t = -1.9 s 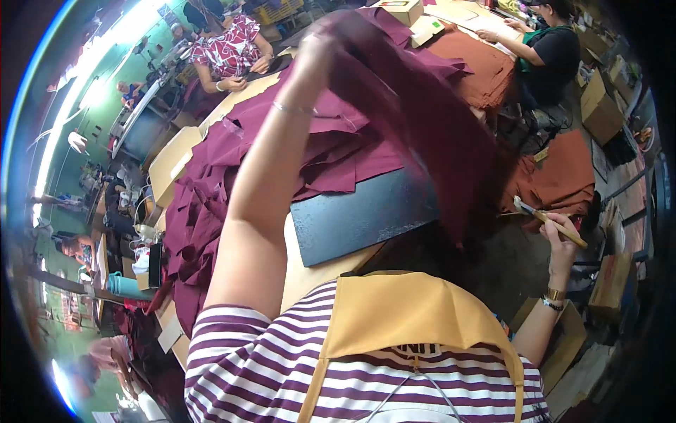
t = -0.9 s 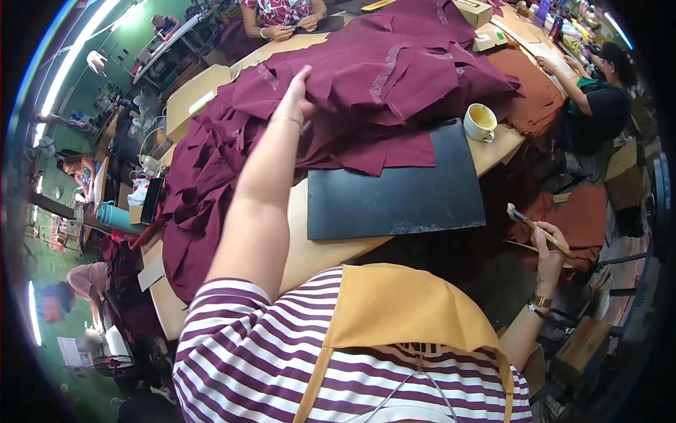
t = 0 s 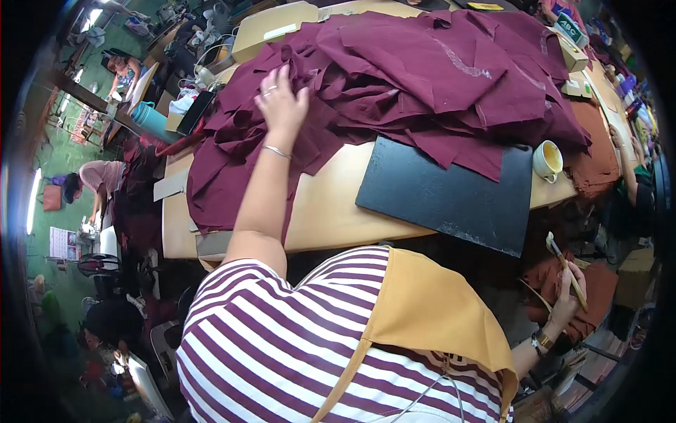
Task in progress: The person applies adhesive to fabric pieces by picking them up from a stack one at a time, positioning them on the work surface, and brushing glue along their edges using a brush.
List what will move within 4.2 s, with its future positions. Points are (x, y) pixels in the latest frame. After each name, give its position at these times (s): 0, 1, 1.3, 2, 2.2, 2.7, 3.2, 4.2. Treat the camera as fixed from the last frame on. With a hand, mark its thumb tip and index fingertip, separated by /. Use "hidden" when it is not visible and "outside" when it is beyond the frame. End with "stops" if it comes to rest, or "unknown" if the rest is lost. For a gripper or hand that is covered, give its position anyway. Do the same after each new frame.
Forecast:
wooden-handled glue brush: (567, 271) (596, 287) (560, 246) (556, 256) (573, 334) (593, 357) (573, 240) (535, 277)
maroon fabric piece: hidden (465, 102) (440, 170) (468, 197) (515, 233) (509, 304) (478, 225) (475, 217)
left hand: (303, 88)/(284, 69) (370, 34)/(370, 18) (354, 118)/(342, 98) (426, 180)/(432, 166) (468, 251)/(476, 240) (452, 271)/(451, 267) (439, 162)/(442, 146) (446, 217)/(467, 186)
right hand: (567, 272)/(569, 265) (591, 273)/(595, 271) (537, 237)/(555, 240) (542, 255)/(550, 251) (581, 323)/(588, 324) (585, 342)/(593, 344) (560, 245)/(565, 240) (530, 276)/(538, 269)

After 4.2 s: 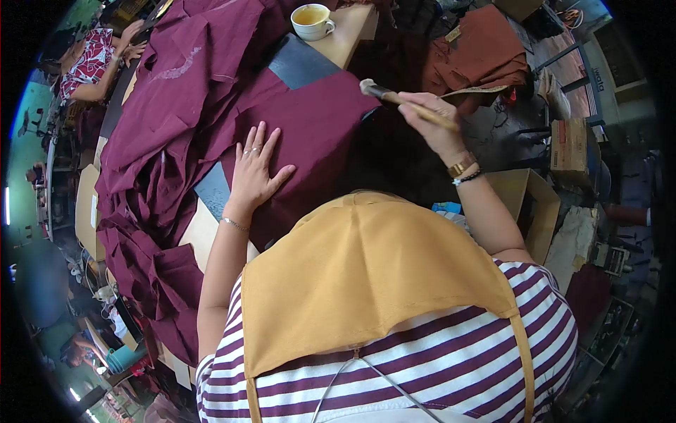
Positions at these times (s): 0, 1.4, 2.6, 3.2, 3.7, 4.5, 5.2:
wooden-handled glue brush: (409, 104) (393, 108) (375, 115) (405, 121) (421, 42) outside (389, 67)
maroon fabric piece: (306, 143) (306, 143) (306, 143) (305, 128) (303, 118) stops
left hand: (293, 168)/(276, 130) (302, 165)/(276, 123) (296, 146)/(282, 100) unknown
right hand: (402, 110)/(402, 96) (399, 107)/(397, 100) (373, 122)/(372, 113) (401, 127)/(399, 120) (417, 43)/(420, 38) outside (389, 64)/(386, 59)

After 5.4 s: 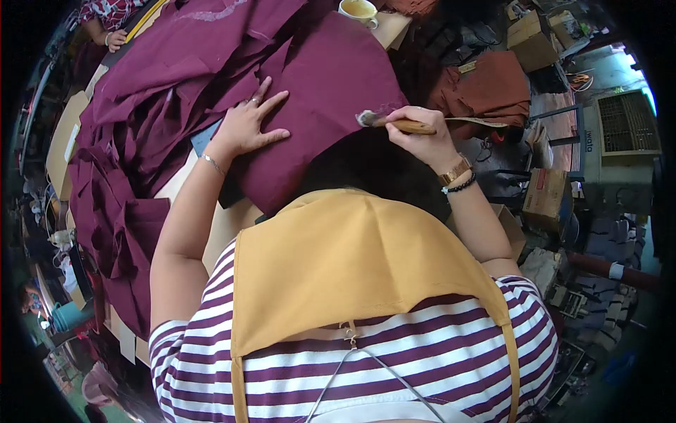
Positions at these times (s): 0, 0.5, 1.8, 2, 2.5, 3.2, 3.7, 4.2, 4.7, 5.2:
wooden-handled glue brush: (396, 124) (414, 127) (336, 153) (357, 153) (346, 151) (322, 168) (441, 129) (501, 120) (490, 103) (469, 90)
maroon fabric piece: (319, 104) (319, 104) (319, 104) (319, 104) (319, 104) (319, 104) (323, 90) outside (109, 103) (119, 89)
left hand: (286, 135)/(286, 94) (287, 138)/(286, 97) (289, 131)/(289, 89) (289, 130)/(290, 87) (294, 126)/(301, 83) (294, 107)/(290, 65) (285, 96)/(267, 77) outside (108, 129)/(97, 149) (120, 204)/(112, 209)
right hand: (392, 127)/(392, 120) (411, 127)/(412, 123) (331, 156)/(331, 149) (355, 156)/(355, 149) (342, 157)/(339, 150) (324, 175)/(317, 168) (437, 128)/(437, 121) (500, 118)/(500, 110) (490, 100)/(488, 91) (469, 88)/(466, 80)

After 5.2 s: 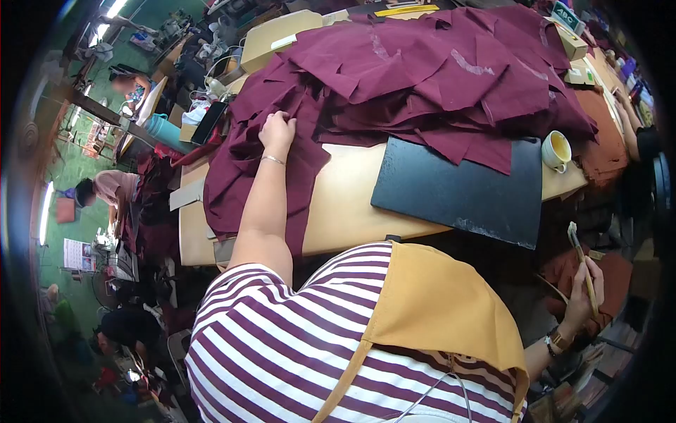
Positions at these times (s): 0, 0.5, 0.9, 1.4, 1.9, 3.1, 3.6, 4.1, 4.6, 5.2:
wooden-handled glue brush: (584, 269) (594, 241) (551, 199) (548, 223) (571, 241) (502, 149) (604, 165) (583, 230) (567, 262) (589, 156)
maroon fabric piece: (285, 132) (346, 56) (485, 181) (467, 194) (469, 189) (502, 210) (513, 163) (480, 95) (457, 173) (461, 196)
left hand: (296, 119)/(285, 115) (338, 10)/(331, 10) (538, 317)/(551, 292) outside (436, 206)/(443, 184) (462, 184)/(444, 128) (452, 164)/(451, 155) (207, 28)/(190, 21) (476, 150)/(483, 110) (472, 230)/(479, 177)
right hand: (585, 267)/(588, 259) (571, 234)/(584, 232) (523, 199)/(542, 200) (534, 222)/(542, 216) (557, 233)/(564, 237) (487, 163)/(497, 155) (599, 128)/(611, 137) (581, 204)/(585, 189) (560, 241)/(567, 248) (584, 152)/(585, 150)

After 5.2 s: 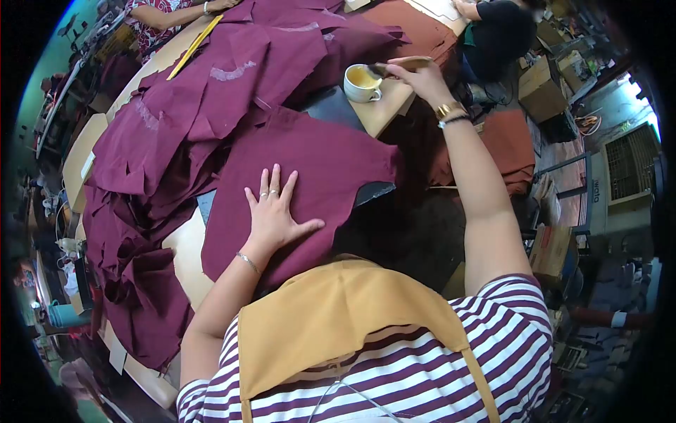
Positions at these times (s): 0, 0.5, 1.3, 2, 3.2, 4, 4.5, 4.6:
wooden-handled glue brush: (399, 66) (384, 66) (391, 122) (397, 198) (398, 199) (405, 195) stops
left hand: (319, 224)/(292, 173) (323, 230)/(296, 182) (310, 213)/(295, 175) unknown
right hand: (390, 66)/(392, 62) (373, 65)/(377, 69) (487, 23)/(486, 13) (392, 200)/(394, 192) (399, 202)/(399, 194) (397, 197)/(398, 189) stops

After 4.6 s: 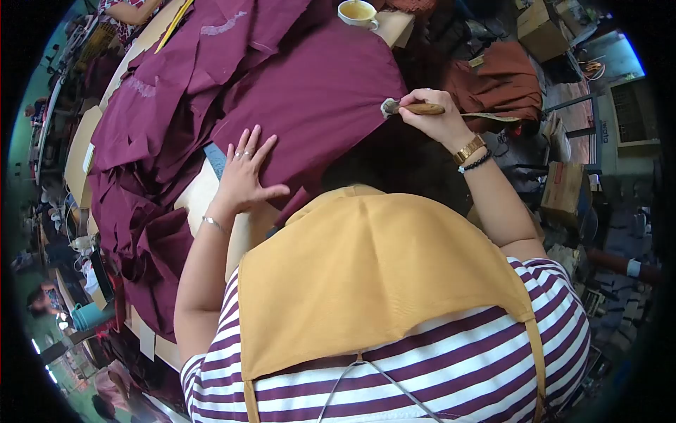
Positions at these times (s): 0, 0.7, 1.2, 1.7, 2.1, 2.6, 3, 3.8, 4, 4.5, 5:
wooden-handled glue brush: (412, 108) (408, 118) (416, 117) (374, 133) (376, 136) (380, 137) (361, 141) (348, 157) (355, 161) (454, 142) (496, 143)
maroon fabric piece: (314, 111) (310, 104) (299, 110) (299, 110) (299, 110) (299, 110) (299, 110) (307, 119) (306, 114) (314, 94) (179, 2)
left hand: (286, 185)/(274, 137) (282, 157)/(277, 113) (286, 169)/(285, 118) (290, 173)/(286, 116) (290, 171)/(288, 115) (296, 162)/(297, 107) (299, 157)/(307, 102) (297, 136)/(263, 103) (293, 132)/(258, 112) (298, 93)/(298, 82) (60, 99)/(54, 95)
right hand: (404, 110)/(406, 105) (399, 121)/(399, 114) (406, 118)/(409, 112) (364, 137)/(365, 130) (369, 142)/(369, 136) (368, 140)/(369, 135) (351, 145)/(351, 140) (339, 164)/(338, 157) (351, 166)/(350, 161) (444, 138)/(443, 132) (489, 134)/(485, 127)

